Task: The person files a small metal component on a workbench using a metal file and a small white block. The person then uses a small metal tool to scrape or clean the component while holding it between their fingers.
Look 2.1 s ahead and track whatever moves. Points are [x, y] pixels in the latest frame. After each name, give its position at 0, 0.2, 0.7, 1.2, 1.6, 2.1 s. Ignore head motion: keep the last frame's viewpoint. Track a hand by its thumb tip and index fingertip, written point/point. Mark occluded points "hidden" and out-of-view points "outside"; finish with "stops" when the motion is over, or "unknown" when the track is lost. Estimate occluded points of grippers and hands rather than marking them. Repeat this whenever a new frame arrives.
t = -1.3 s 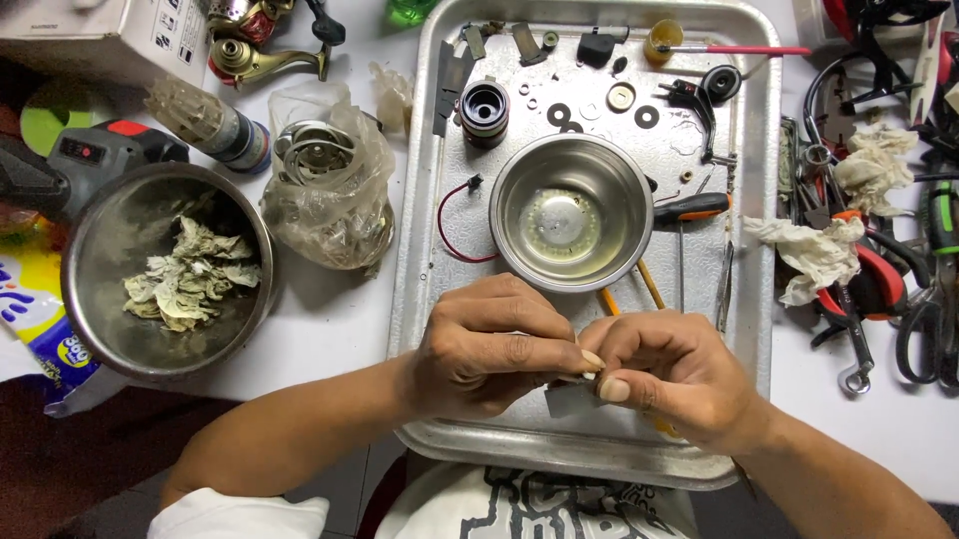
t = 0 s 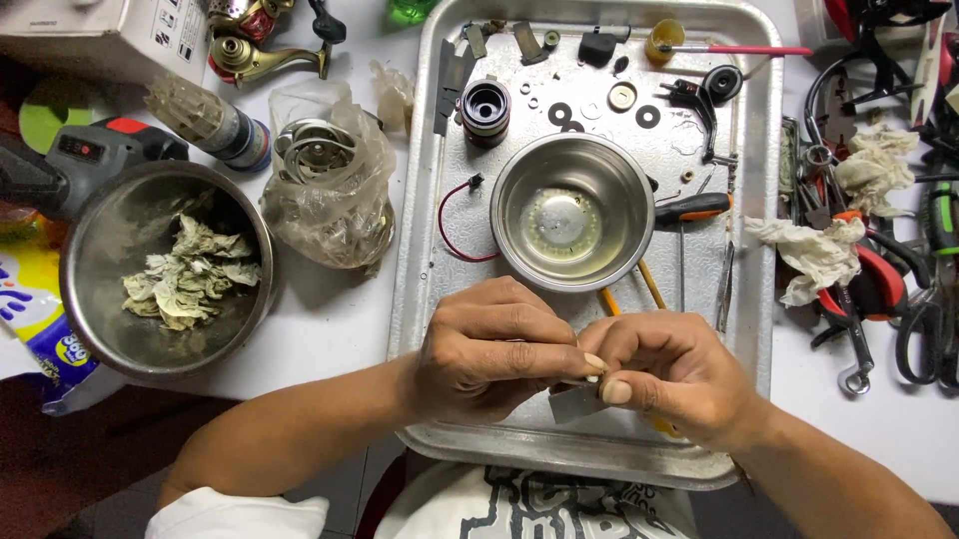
small metal component: [592, 379] [592, 380] [595, 379] [578, 356] [575, 342] [574, 340]
left hand: [572, 368]/[592, 360] [568, 368]/[592, 364] [567, 372]/[596, 365] [571, 360]/[579, 343] [573, 343]/[576, 329] [574, 344]/[576, 329]
right hand: [603, 390]/[613, 395] [604, 389]/[612, 393] [605, 385]/[606, 393] [617, 401]/[617, 404] [620, 413]/[634, 401] [625, 411]/[633, 401]

